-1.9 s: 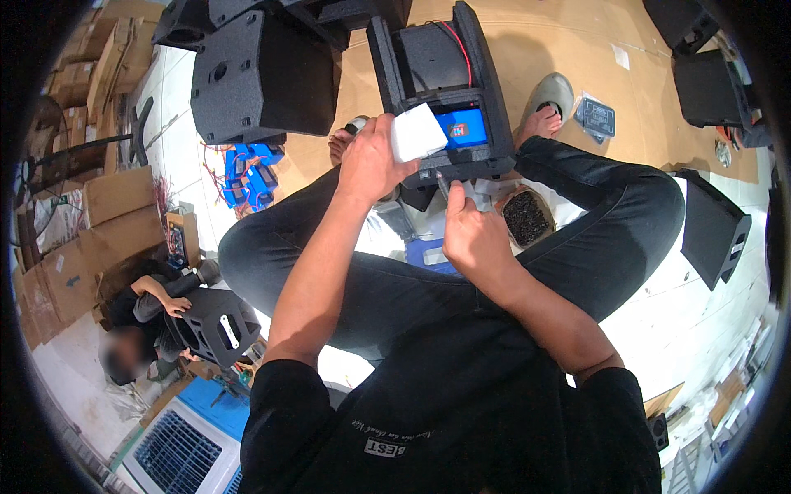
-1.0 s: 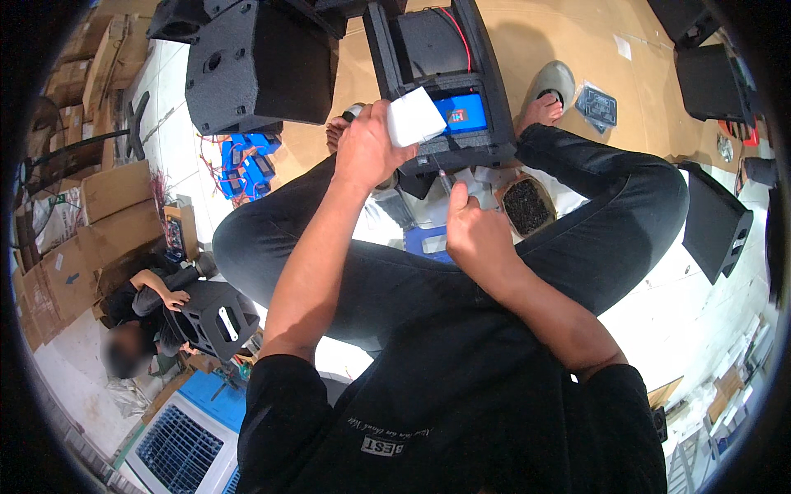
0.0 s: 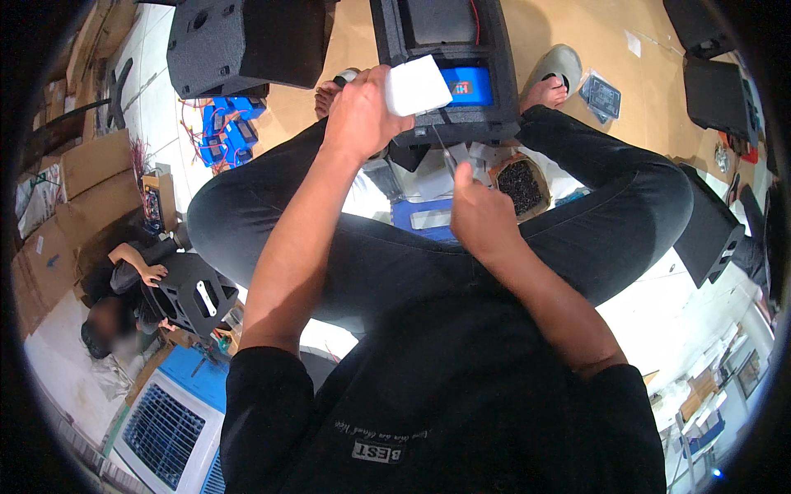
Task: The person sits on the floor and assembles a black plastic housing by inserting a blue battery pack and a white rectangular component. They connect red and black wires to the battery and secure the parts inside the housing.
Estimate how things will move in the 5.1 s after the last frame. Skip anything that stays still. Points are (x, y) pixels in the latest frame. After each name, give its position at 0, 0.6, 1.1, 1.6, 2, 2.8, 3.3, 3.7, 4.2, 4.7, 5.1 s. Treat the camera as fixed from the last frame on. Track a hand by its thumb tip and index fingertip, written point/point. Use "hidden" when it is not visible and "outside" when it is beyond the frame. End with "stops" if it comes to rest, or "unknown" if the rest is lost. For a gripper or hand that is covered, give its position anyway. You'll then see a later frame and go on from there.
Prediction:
white foam block: (418, 86) (420, 85) (360, 51) (381, 174) (441, 174) (435, 91) (454, 84) (447, 79) (442, 80) (441, 86) (435, 84)
black-handled knife: (449, 161) (434, 123) (447, 80) (578, 29) (515, 49) hidden hidden hidden hidden hidden hidden
left hand: (406, 118)/(387, 81) (424, 108)/(389, 51) (359, 51)/(321, 22) (351, 147)/(357, 130) (448, 207)/(425, 148) (435, 86)/(422, 66) (427, 99)/(437, 77) (422, 107)/(396, 75) (428, 111)/(393, 71) (422, 97)/(382, 70) (430, 103)/(378, 70)
right hand: (463, 192)/(466, 180) (437, 153)/(441, 145) (485, 114)/(484, 91) (571, 41)/(578, 39) (511, 67)/(519, 64) (433, 104)/(441, 60) (448, 101)/(461, 58) (442, 89)/(469, 65) (435, 95)/(466, 77) (440, 90)/(471, 84) (436, 85)/(453, 76)

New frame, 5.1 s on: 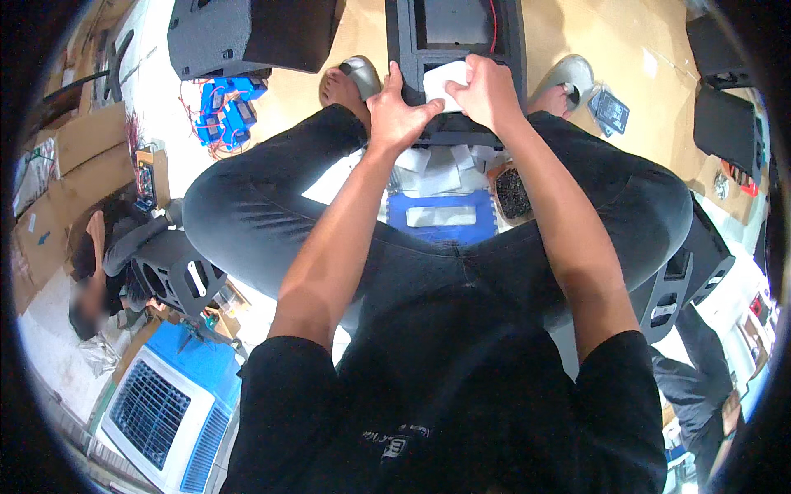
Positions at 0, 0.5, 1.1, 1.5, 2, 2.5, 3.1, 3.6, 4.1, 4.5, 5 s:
black speaker housing: (456, 52) (461, 49) (461, 44) (459, 58) (457, 49) (466, 83) (471, 74) (467, 80) (466, 72) (465, 80) (464, 80)
left hand: (438, 104)/(388, 64) (434, 102)/(391, 69) (444, 111)/(413, 56) (435, 111)/(412, 57) (433, 114)/(384, 61) (434, 115)/(389, 61) (444, 110)/(387, 62) (449, 102)/(391, 53) (458, 106)/(380, 65) (447, 107)/(397, 70) (439, 103)/(385, 64)
right hand: (446, 87)/(465, 79) (440, 80)/(443, 71) (453, 92)/(452, 54) (443, 93)/(444, 69) (451, 85)/(435, 69) (436, 102)/(444, 91) (464, 105)/(455, 88) (448, 101)/(444, 81) (463, 94)/(451, 85) (443, 89)/(446, 83) (423, 97)/(432, 84)

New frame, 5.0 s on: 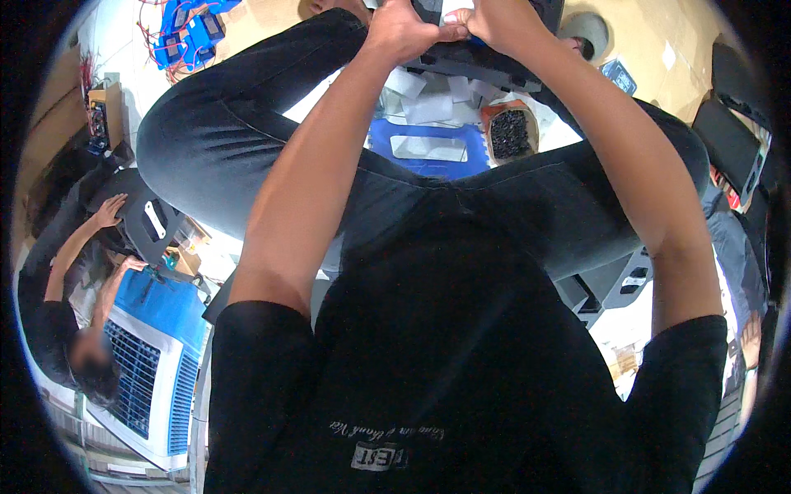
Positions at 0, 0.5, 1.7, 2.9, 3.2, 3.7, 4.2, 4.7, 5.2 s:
black speaker housing: (487, 12) (498, 5) outside outside outside outside (483, 5) (483, 3) (481, 9)
white foam block: (455, 12) (476, 16) (463, 25) (458, 24) (454, 23) (458, 15) (450, 12) stops
left hand: (462, 30)/outside (491, 47)/outside (466, 52)/outside (454, 38)/(397, 1) (449, 33)/outside (450, 26)/outside (445, 37)/outside (441, 33)/outside (441, 31)/outside
right hand: (446, 20)/(457, 8) (482, 36)/(485, 19) (464, 42)/(472, 15) (460, 23)/(449, 10) (454, 20)/(448, 10) (452, 12)/(447, 10) outside/(459, 4) (457, 16)/(454, 2) (459, 20)/(459, 13)

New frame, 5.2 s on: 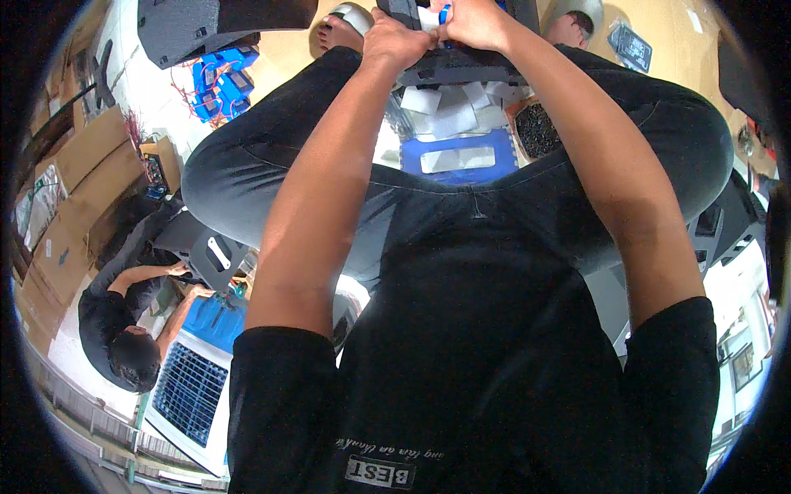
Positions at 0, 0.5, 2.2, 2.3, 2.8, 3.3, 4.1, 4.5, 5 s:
black speaker housing: (460, 12) outside stops
left hand: (429, 44)/(375, 15) (437, 27)/outside (442, 46)/(372, 5) (442, 44)/(371, 4) (448, 28)/(368, 0) (446, 22)/(369, 0) (443, 48)/outside (456, 43)/outside (450, 44)/(365, 6)
right hand: (439, 29)/(438, 23) (521, 42)/(514, 14) (495, 78)/(487, 31) (495, 79)/(489, 33) (482, 54)/(460, 0) (488, 58)/(465, 6) (473, 60)/(460, 4) (472, 68)/(456, 3) (471, 68)/(460, 5)

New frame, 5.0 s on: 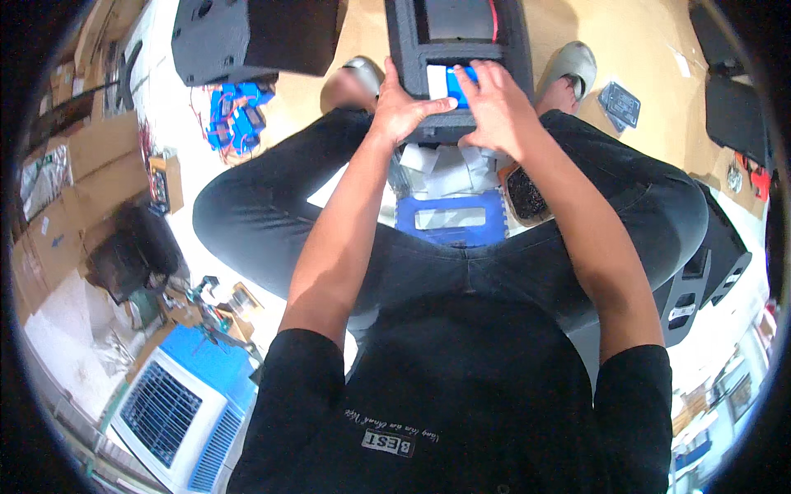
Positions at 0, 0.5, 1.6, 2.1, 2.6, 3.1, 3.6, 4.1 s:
white foam block: hidden hidden (445, 202) (430, 145) (381, 80) (329, 76) (331, 78) (338, 64)
left hand: (451, 106)/(378, 62) (335, 35)/(300, 32) (377, 44)/(354, 31) (437, 163)/(394, 103) (380, 100)/(323, 59) (301, 84)/(277, 74) (314, 78)/(279, 70) (310, 68)/(290, 52)
right hand: (468, 130)/(463, 68) (486, 212)/(482, 205) (478, 216)/(460, 181) (480, 192)/(464, 121) (496, 160)/(488, 127) (550, 66)/(542, 61) (583, 101)/(591, 113) (595, 62)/(600, 63)

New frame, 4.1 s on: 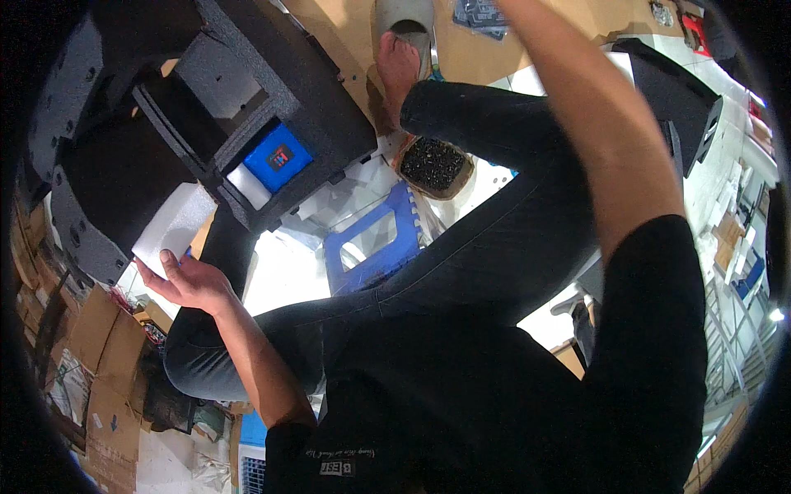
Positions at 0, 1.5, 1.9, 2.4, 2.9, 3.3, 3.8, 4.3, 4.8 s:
white foam block: (174, 227) (187, 237) (230, 249) (247, 235) (230, 233) (232, 231) (232, 237) (232, 232) (234, 230)
black-handled knife: hidden outside (275, 110) (276, 263) (262, 249) (264, 249) (268, 245) (291, 242) (285, 238)
left hand: (159, 258)/(140, 250) (224, 244)/(150, 240) (265, 258)/(198, 239) (283, 248)/(218, 230) (267, 242)/(203, 228) stops
right hand: outside outside (323, 209)/(306, 143) (353, 295)/(291, 276) (339, 285)/(274, 262) (339, 284)/(273, 262) (343, 279)/(276, 259) (372, 282)/(307, 258) (360, 274)/(299, 250)

